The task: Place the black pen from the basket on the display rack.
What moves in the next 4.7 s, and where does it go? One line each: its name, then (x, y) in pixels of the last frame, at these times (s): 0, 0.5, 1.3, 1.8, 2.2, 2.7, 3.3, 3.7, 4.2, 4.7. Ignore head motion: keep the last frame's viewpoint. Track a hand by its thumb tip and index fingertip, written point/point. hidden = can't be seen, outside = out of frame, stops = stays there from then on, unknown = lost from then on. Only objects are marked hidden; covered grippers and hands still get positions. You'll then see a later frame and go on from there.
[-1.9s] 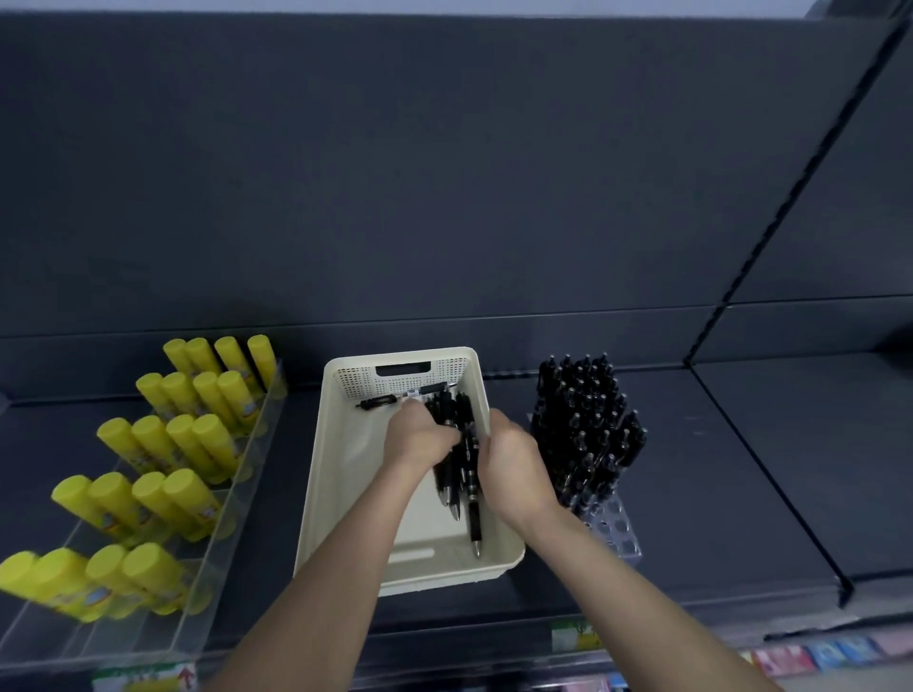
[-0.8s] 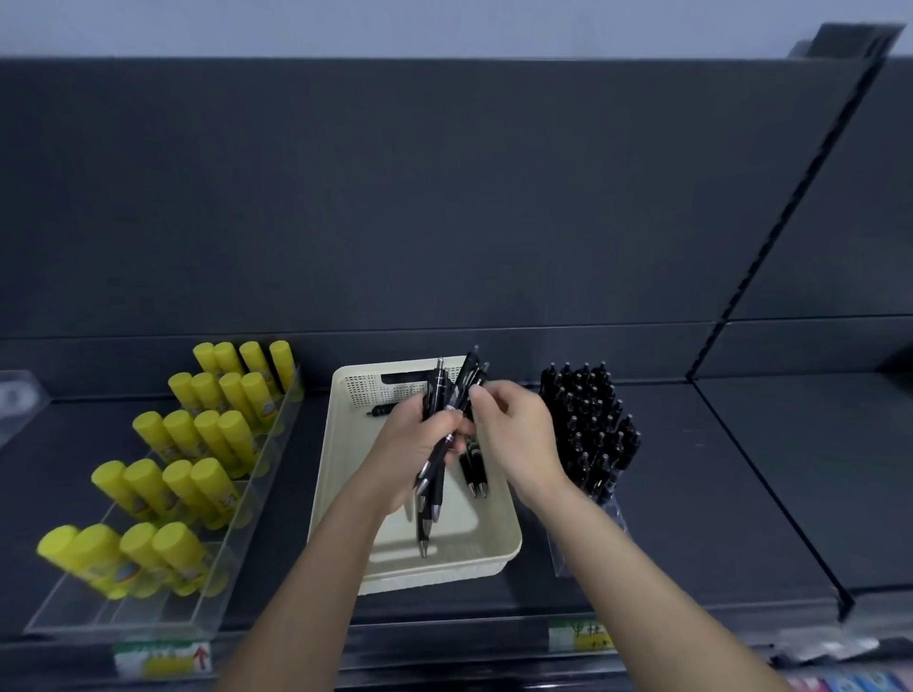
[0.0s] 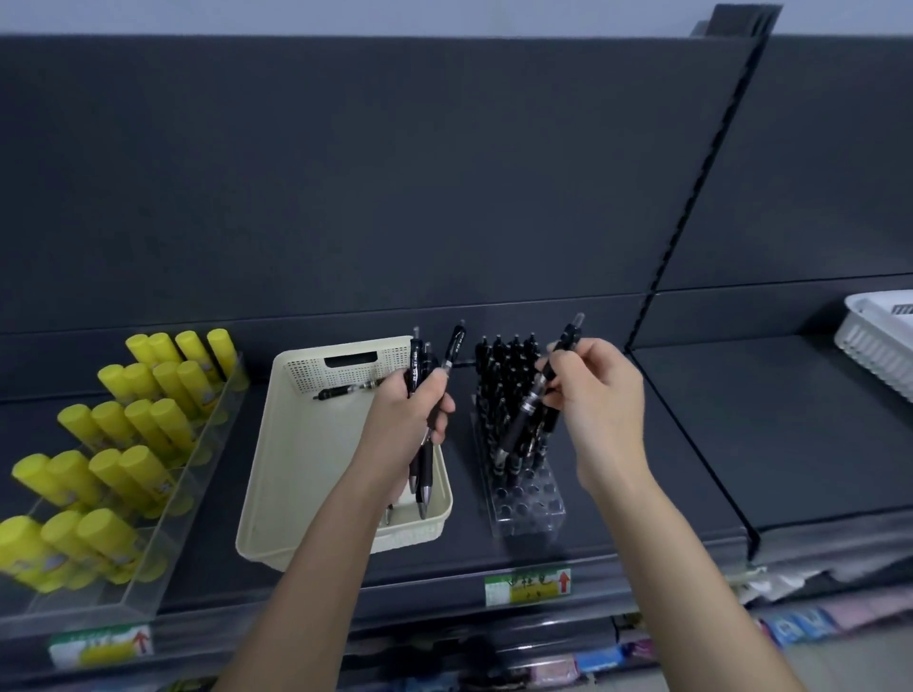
bunch of black pens: (425, 422) (427, 445) (445, 439) (489, 435) (457, 461) (454, 481) (459, 507) (411, 492) (418, 493) (425, 489)
black pen: (538, 391) (559, 408) (552, 412) hidden hidden hidden hidden hidden hidden hidden
black pen: (444, 374) (451, 402) (493, 397) (567, 403) (577, 419) (555, 434) hidden hidden hidden hidden
black pen: hidden hidden hidden hidden hidden hidden (488, 489) (531, 438) (517, 454) (512, 464)
black pen: hidden hidden hidden hidden hidden hidden hidden hidden (429, 502) (444, 486)
left hand: (444, 370)/(443, 388) (449, 393)/(451, 401) (490, 397)/(486, 398) (526, 408)/(525, 417) (471, 418)/(472, 419) (463, 436)/(470, 423) (496, 476)/(505, 465) (438, 446)/(446, 433) (443, 461)/(451, 448) (452, 455)/(465, 437)
right hand: (554, 356)/(556, 371) (562, 407)/(555, 402) (551, 409)/(558, 403) (576, 381)/(586, 388) (580, 417)/(581, 423) (559, 436)/(567, 450) (499, 448)/(498, 450) (545, 412)/(553, 419) (510, 443)/(520, 432) (512, 453)/(525, 449)

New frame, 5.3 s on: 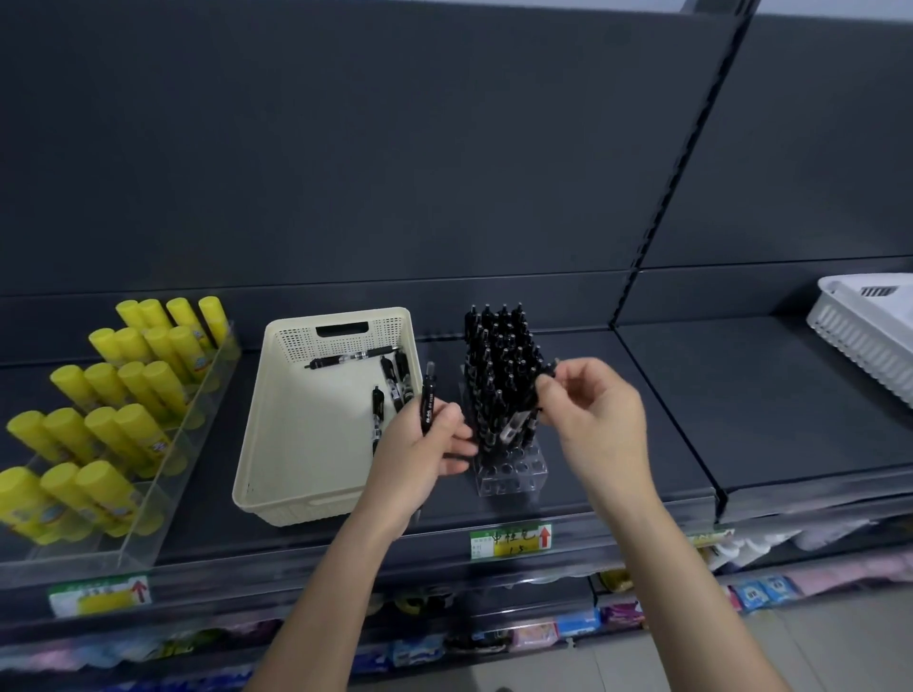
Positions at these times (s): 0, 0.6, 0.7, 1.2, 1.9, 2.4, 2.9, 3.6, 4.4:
black pen: (425, 428) (436, 434) (434, 434) (448, 427) (551, 395) (539, 413) hidden hidden hidden
left hand: (455, 405)/(463, 419) (451, 406)/(470, 396) (442, 403)/(469, 398) (453, 422)/(473, 415) (421, 405)/(420, 424) (390, 435)/(385, 438) (391, 434)/(390, 443) (391, 391)/(384, 400) (408, 392)/(408, 386)
right hand: (542, 376)/(545, 384) (519, 399)/(520, 396) (518, 397)/(519, 393) (518, 405)/(523, 400) (571, 369)/(578, 370) (540, 398)/(545, 394) (508, 382)/(507, 385) (424, 380)/(406, 390) (422, 378)/(406, 388)

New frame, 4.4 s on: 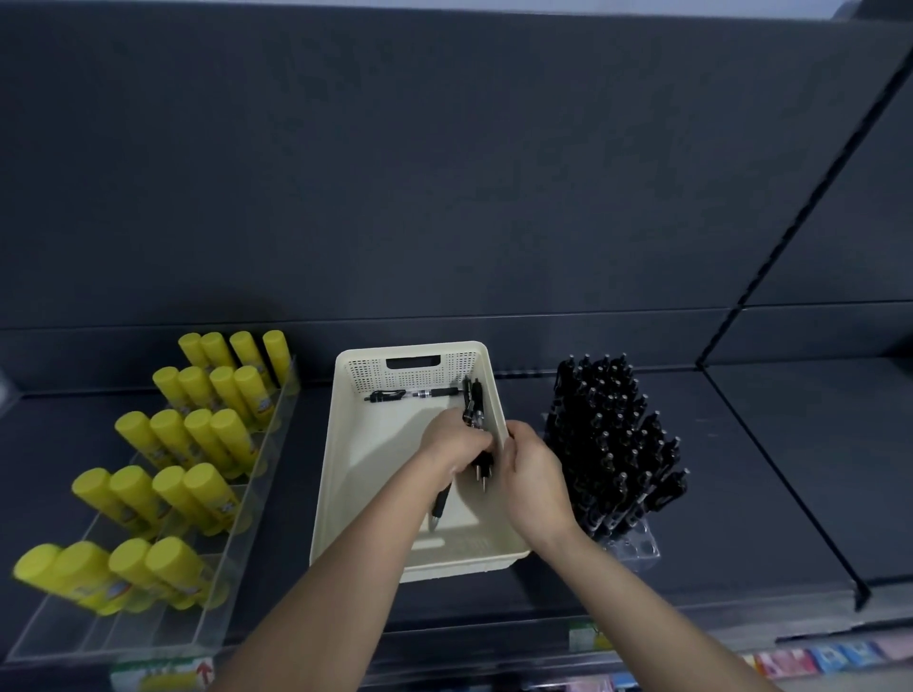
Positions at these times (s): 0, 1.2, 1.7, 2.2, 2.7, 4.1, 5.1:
cream plastic basket: (417, 459) (420, 466) (420, 480) stops
bunch of black pens: (472, 432) (438, 404) (436, 414) (505, 457) (563, 518) (617, 551) (608, 577)
black pen: hidden (449, 443) (473, 421) (613, 437) (729, 484) (660, 497) hidden
left hand: (487, 444)/(487, 437) (427, 429)/(439, 411) (455, 425)/(457, 402) (515, 401)/(512, 406) (553, 452)/(552, 447) (566, 490)/(562, 486) (561, 484)/(564, 501)
right hand: (511, 435)/(491, 445) (509, 437)/(491, 441) (495, 407)/(472, 441) (611, 444)/(583, 437) (705, 496)/(711, 505) (659, 465)/(656, 465) (678, 463)/(688, 489)

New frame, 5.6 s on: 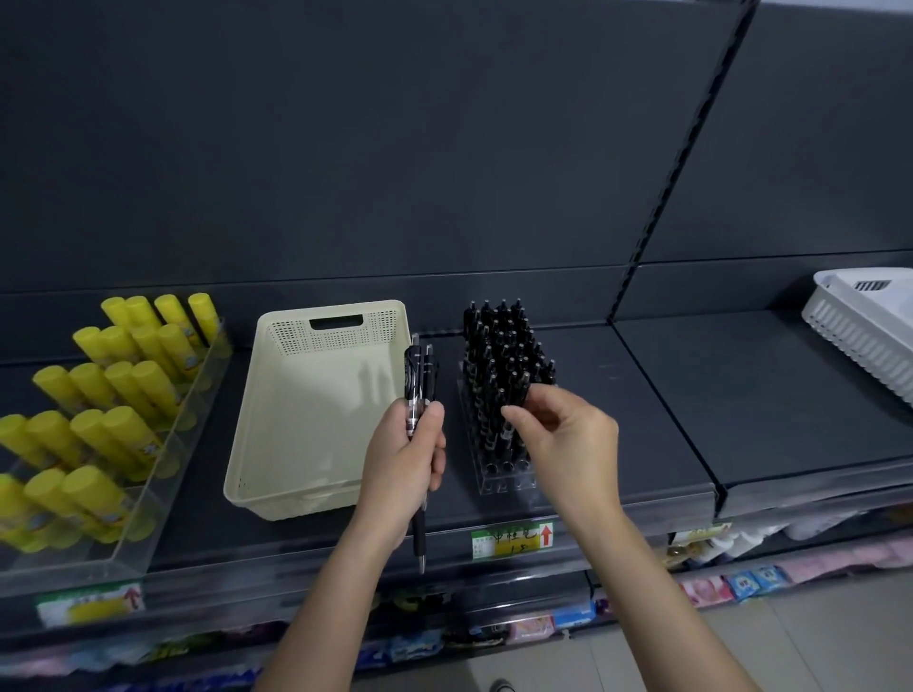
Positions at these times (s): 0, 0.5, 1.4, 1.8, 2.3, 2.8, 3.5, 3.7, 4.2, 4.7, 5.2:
bunch of black pens: (419, 432) (425, 433) (444, 438) (442, 437) (437, 427) hidden hidden hidden hidden hidden hidden
black pen: (512, 421) (498, 440) hidden hidden hidden hidden hidden hidden hidden hidden hidden
black pen: hidden hidden (466, 426) (531, 412) (530, 426) (515, 445) hidden hidden hidden hidden hidden
black pen: hidden hidden hidden hidden hidden (438, 468) (522, 430) (572, 400) (539, 439) hidden hidden
black pen: hidden hidden hidden hidden hidden (421, 410) (458, 407) (434, 406) (450, 409) (477, 409) (551, 415)
left hand: (437, 402)/(439, 425) (442, 413)/(451, 425) (465, 427)/(476, 424) (466, 429)/(479, 423) (456, 426)/(467, 388) (447, 411)/(461, 410) (480, 424)/(492, 426) (455, 408)/(461, 423) (454, 425)/(458, 444) (474, 437)/(480, 431) (525, 441)/(534, 429)
right hand: (506, 406)/(511, 400) (494, 433)/(503, 427) (508, 418)/(518, 417) (545, 383)/(548, 401) (529, 403)/(533, 400) (512, 432)/(526, 444) (531, 407)/(538, 418) (572, 388)/(574, 387) (535, 424)/(538, 412) (545, 431)/(553, 415) (550, 410)/(550, 404)

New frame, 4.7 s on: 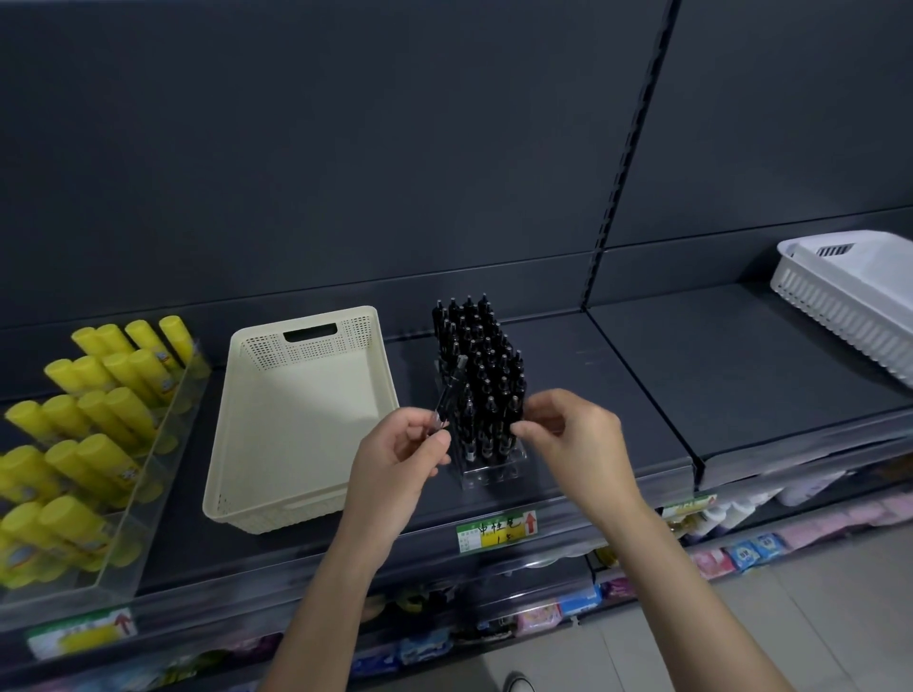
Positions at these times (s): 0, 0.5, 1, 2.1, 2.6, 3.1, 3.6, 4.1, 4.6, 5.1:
cream plastic basket: (302, 417) (302, 417) (302, 417) (302, 417) (309, 416) (259, 301) (360, 214) (725, 234) outside outside
black pen: (445, 405) (513, 404) (538, 413) hidden hidden hidden hidden hidden hidden hidden
left hand: (444, 433)/(448, 426) (492, 432)/(498, 419) (385, 436)/(386, 461) (306, 423)/(312, 415) (258, 454)/(239, 430) (196, 368)/(173, 324) (282, 292)/(249, 210) (619, 296)/(604, 206) (912, 387)/outside outside
right hand: (515, 420)/(522, 404) (511, 399)/(510, 393) (542, 398)/(544, 403) (435, 378)/(425, 361) (387, 421)/(380, 404) (391, 350)/(358, 327) (502, 299)/(466, 286) (828, 340)/(797, 326) outside outside

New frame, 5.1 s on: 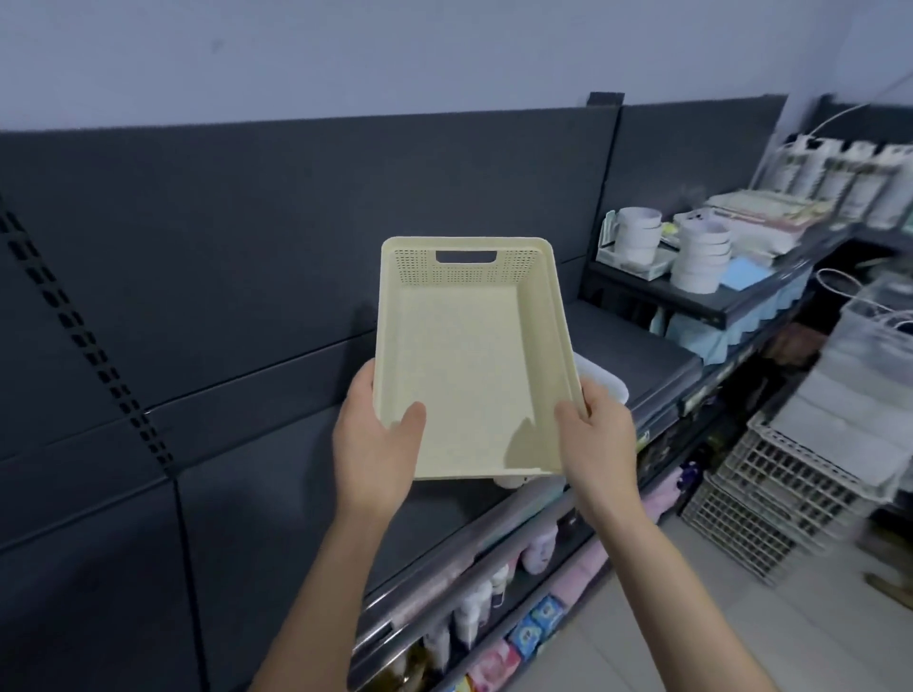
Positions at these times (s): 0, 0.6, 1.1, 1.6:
cream plastic basket: (475, 360) (510, 311) (528, 339) (518, 358)
left hand: (415, 405)/(402, 358) (478, 343)/(473, 306) (499, 373)/(503, 349) (485, 379)/(463, 367)
right hand: (574, 409)/(570, 419) (567, 332)/(553, 335) (563, 343)/(563, 349) (560, 354)/(559, 358)

